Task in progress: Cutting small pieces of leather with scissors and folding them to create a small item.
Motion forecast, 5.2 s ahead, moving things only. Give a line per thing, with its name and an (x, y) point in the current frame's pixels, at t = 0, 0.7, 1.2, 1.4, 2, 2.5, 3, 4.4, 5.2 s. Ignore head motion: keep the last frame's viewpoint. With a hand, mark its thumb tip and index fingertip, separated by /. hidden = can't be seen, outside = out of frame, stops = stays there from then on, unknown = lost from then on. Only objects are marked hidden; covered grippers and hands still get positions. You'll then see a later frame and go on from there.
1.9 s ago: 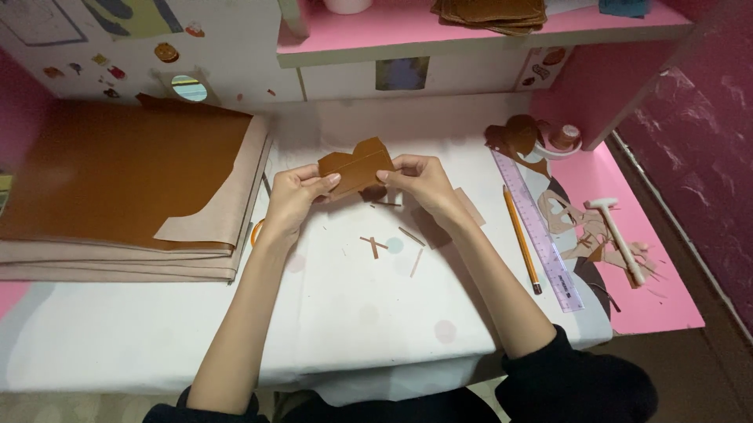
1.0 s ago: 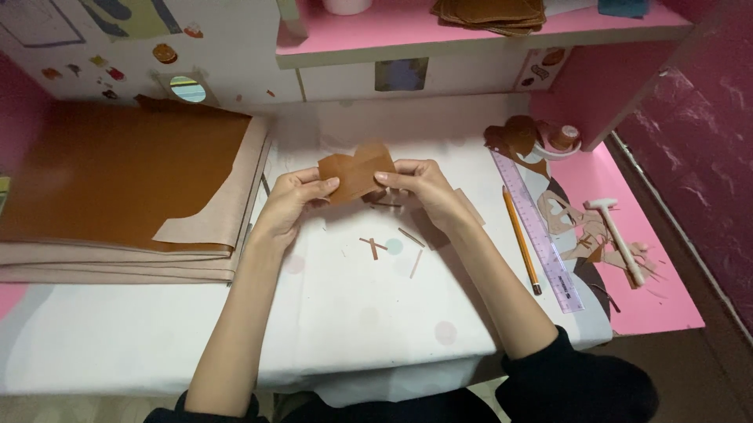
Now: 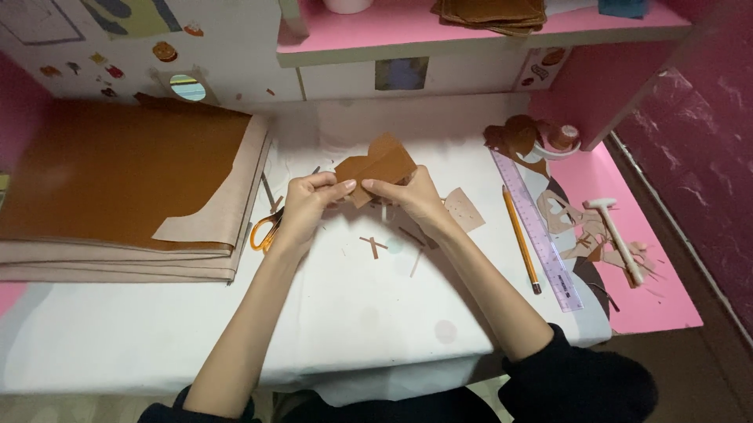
small folded brown leather piece: (374, 168) (434, 131) (462, 129) (461, 127) (461, 129) (456, 131) (454, 135) (450, 135) (442, 133)
orange-handled scissors: (271, 223) (271, 223) (281, 235) (205, 209) (170, 234) stops
needle with thin white thread: hidden hidden hidden hidden hidden hidden hidden (341, 191) (350, 210)
left hand: (354, 185)/(350, 188) (296, 183)/(296, 179) (298, 221)/(293, 215) (221, 191)/(209, 185) (280, 170)/(283, 167) (274, 169)/(275, 144) (276, 153)/(263, 131) (340, 191)/(351, 174) (340, 203)/(332, 201)
right hand: (357, 187)/(368, 185) (409, 144)/(424, 142) (440, 136)/(460, 136) (439, 132)/(456, 135) (435, 133)/(455, 133) (432, 137)/(449, 138) (429, 139)/(446, 140) (426, 141)/(445, 142) (418, 140)/(437, 139)

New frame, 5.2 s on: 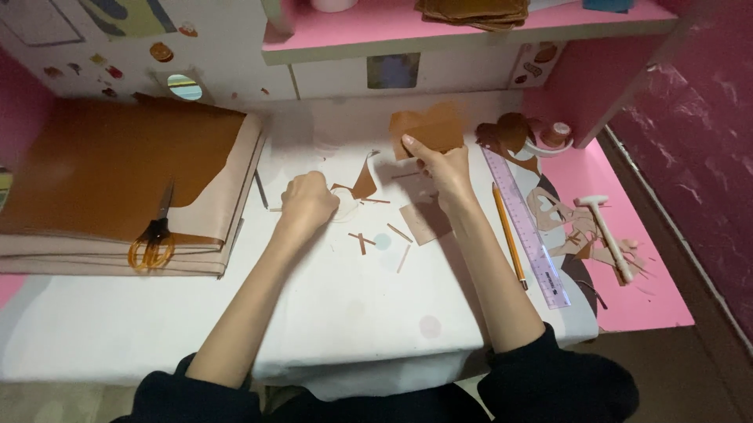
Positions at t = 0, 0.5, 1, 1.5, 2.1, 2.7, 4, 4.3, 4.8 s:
small folded brown leather piece: (427, 130) (405, 137) (399, 146) (392, 154) (391, 151) (392, 152) (386, 144) (387, 144) (400, 137)
needle with thin white thread: (339, 207) hidden hidden hidden (366, 184) hidden hidden hidden (363, 158)
left hand: (329, 200)/(321, 198) (335, 162)/(341, 145) (332, 161)/(339, 154) (351, 168)/(360, 169) (365, 185)/(368, 177) (349, 170)/(359, 173) (361, 164)/(358, 167) (362, 165)/(359, 170) (358, 164)/(360, 143)
right hand: (402, 137)/(423, 137) (377, 151)/(398, 145) (377, 156)/(388, 158) (366, 164)/(389, 153) (376, 172)/(401, 161) (374, 168)/(395, 158) (364, 172)/(372, 165) (371, 174)/(379, 165) (389, 156)/(388, 154)

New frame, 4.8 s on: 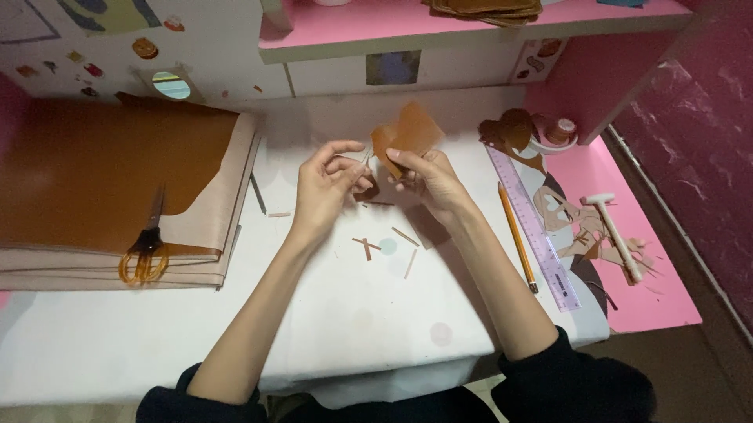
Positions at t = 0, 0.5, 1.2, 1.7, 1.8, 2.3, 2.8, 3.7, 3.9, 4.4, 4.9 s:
left hand: (362, 167)/(363, 144) (368, 168)/(376, 159) (364, 174)/(364, 182) (365, 169)/(364, 177) (365, 169)/(365, 175) (370, 168)/(369, 168) (366, 171)/(365, 174) (366, 171)/(366, 176) (367, 172)/(364, 175) (335, 158)/(360, 161) (376, 173)/(382, 165)
right hand: (393, 157)/(391, 154) (387, 152)/(390, 160) (370, 168)/(373, 166) (371, 167)/(371, 162) (372, 168)/(374, 165) (373, 168)/(375, 164) (373, 167)/(377, 168) (374, 170)/(379, 163) (378, 174)/(383, 167) (385, 166)/(390, 161) (390, 153)/(387, 163)

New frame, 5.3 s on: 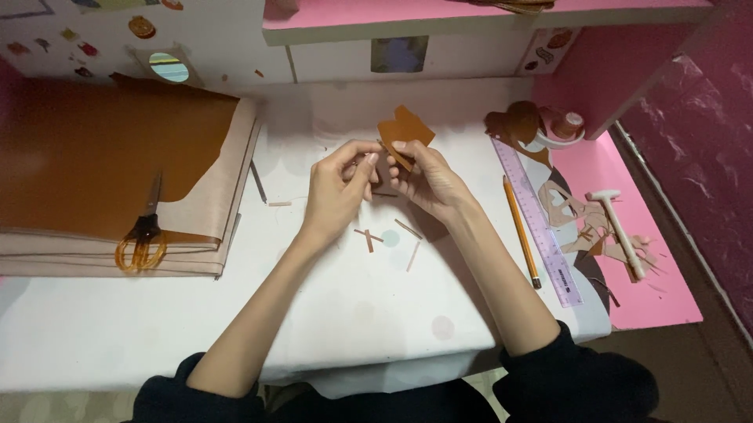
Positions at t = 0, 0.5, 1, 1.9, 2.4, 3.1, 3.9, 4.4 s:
small folded brown leather piece: (405, 132) (402, 136) (399, 136) (402, 144) (399, 135) (415, 131) (410, 147) (415, 137)
left hand: (370, 158)/(381, 149) (373, 162)/(390, 142) (370, 162)/(385, 144) (356, 161)/(362, 159) (351, 164)/(361, 171) (370, 154)/(370, 151) (372, 153)/(370, 159) (306, 124)/(312, 124)
right hand: (395, 143)/(393, 155) (397, 145)/(392, 154) (388, 144)/(385, 154) (368, 158)/(372, 166) (369, 160)/(373, 158) (376, 155)/(381, 156) (371, 160)/(372, 159) (382, 161)/(388, 163)

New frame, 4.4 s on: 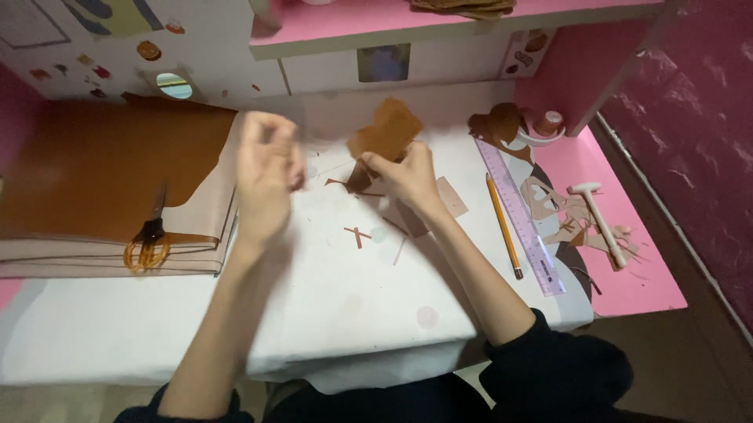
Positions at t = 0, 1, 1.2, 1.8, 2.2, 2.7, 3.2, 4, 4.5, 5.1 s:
small folded brown leather piece: (385, 134) (373, 159) (366, 170) (361, 183) stops
needle with thin white thread: hidden hidden hidden (234, 163) (283, 215) (214, 234) (305, 245) (308, 223) (306, 216) (307, 210)
left hand: (286, 126)/(292, 127) (144, 137)/(153, 148) (181, 144)/(191, 144) (228, 161)/(250, 154) (278, 218)/(298, 211) (198, 242)/(214, 234) (270, 218)/(263, 207) (299, 219)/(298, 219) (296, 212)/(299, 215) (299, 209)/(305, 213)
right hand: (365, 161)/(372, 163) (364, 181)/(372, 184) (360, 198)/(371, 187) (320, 190)/(322, 224) (352, 162)/(352, 170) (392, 151)/(381, 159) (326, 198)/(336, 220) (320, 216)/(331, 238) (315, 206)/(316, 216) (320, 213)/(313, 212)

